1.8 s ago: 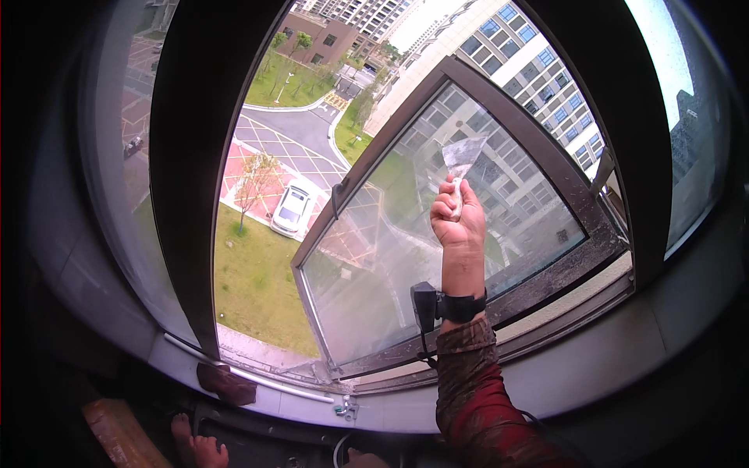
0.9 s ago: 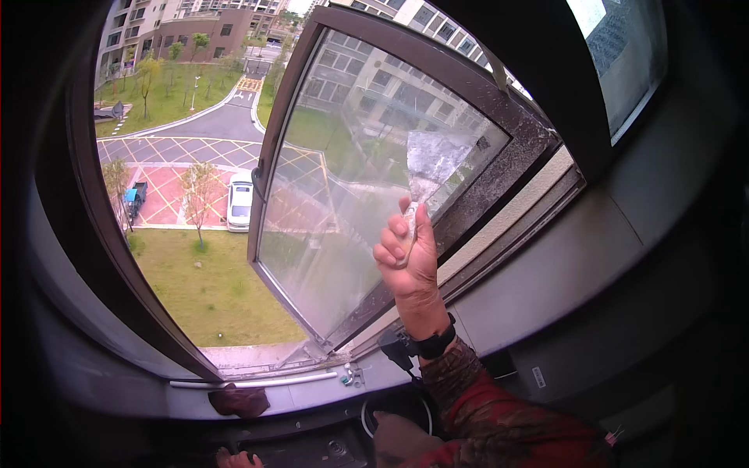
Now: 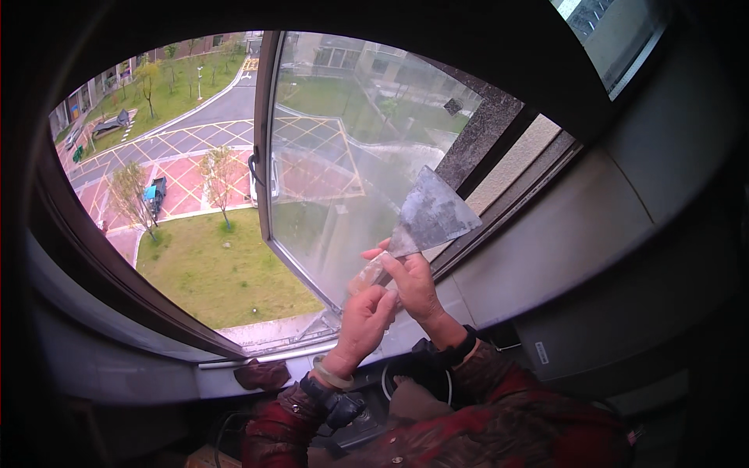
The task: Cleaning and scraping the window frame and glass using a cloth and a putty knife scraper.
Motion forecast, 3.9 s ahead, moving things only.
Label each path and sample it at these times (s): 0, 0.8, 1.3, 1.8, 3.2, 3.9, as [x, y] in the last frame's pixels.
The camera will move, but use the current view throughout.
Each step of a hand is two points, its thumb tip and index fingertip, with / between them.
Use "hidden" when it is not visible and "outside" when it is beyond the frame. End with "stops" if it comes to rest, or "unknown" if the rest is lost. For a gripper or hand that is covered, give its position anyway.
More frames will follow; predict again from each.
metal putty knife scraper: [410, 236] [411, 261] [421, 248] [427, 283] [467, 210] [470, 207]
left hand: [387, 294]/[390, 301] [397, 304]/[402, 313] [414, 297]/[429, 311] [423, 323]/[445, 334] [468, 249]/[485, 291] [460, 251]/[473, 289]
right hand: [387, 255]/[381, 247] [408, 273]/[396, 263] [417, 259]/[412, 261] [428, 300]/[423, 293] [466, 216]/[455, 186] [462, 217]/[457, 183]

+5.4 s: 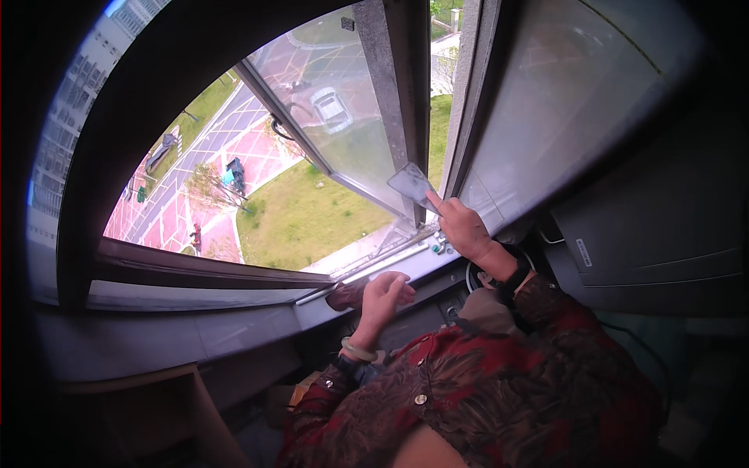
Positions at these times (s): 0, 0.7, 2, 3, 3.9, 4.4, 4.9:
metal putty knife scraper: [424, 195] [436, 224] [345, 333] [321, 318] stops
brown cloth: [344, 297] [344, 297] [344, 297] [344, 297] [338, 288] [340, 286] [320, 237]
left hand: [402, 277]/[408, 279] [397, 283]/[404, 285] [360, 328]/[365, 333] [340, 313]/[326, 321] [336, 291]/[331, 294] [326, 284]/[337, 271] [302, 224]/[313, 219]
right hand: [447, 215]/[433, 189] [445, 235]/[439, 220] [431, 261]/[429, 263] [466, 265]/[464, 266] [462, 270]/[459, 270] [439, 245]/[433, 245] [620, 128]/[610, 114]

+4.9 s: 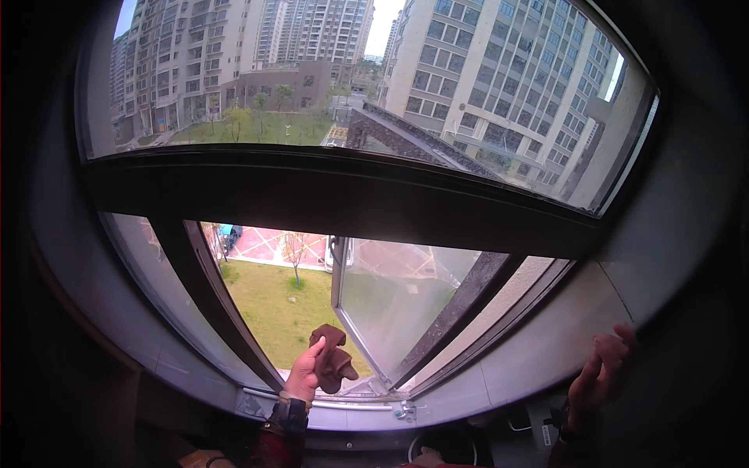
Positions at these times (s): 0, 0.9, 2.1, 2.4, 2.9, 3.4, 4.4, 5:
brown cloth: [332, 358] [384, 135] [445, 269] [471, 275] [466, 293] [482, 278] [470, 320] [478, 286]
left hand: [322, 339]/[332, 340] [416, 145]/[414, 147] [476, 272]/[469, 239] [499, 286]/[498, 264] [481, 317]/[487, 304] [501, 288]/[510, 284] [479, 315]/[488, 313] [489, 292]/[495, 282]
right hand: [600, 349]/[598, 343] [625, 305]/[658, 275] [622, 308]/[639, 283] [621, 318]/[637, 291] [623, 313]/[635, 288] [625, 313]/[630, 297] [632, 310]/[661, 285] [624, 311]/[662, 292]

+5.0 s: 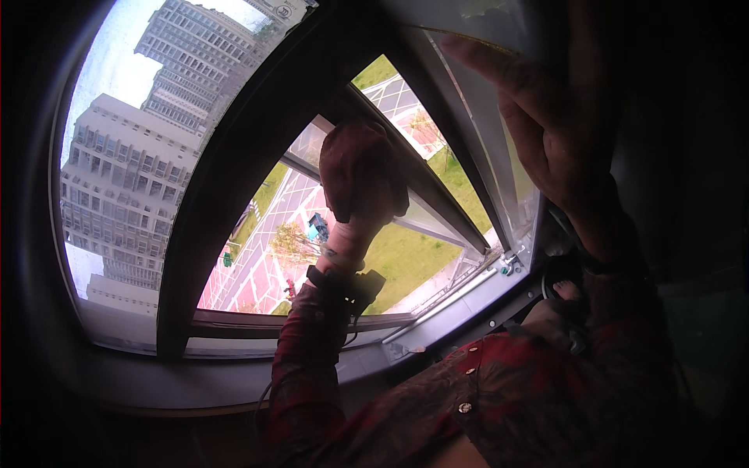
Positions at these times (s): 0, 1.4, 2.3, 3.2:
brown cloth: [360, 164] [451, 227] [352, 227] [443, 274]
left hand: [382, 155]/[379, 139] [436, 217]/[435, 204] [347, 237]/[351, 229] [397, 265]/[398, 254]
right hand: [485, 46]/outside [568, 169]/[544, 154] [497, 275]/[493, 273] [459, 266]/[446, 257]

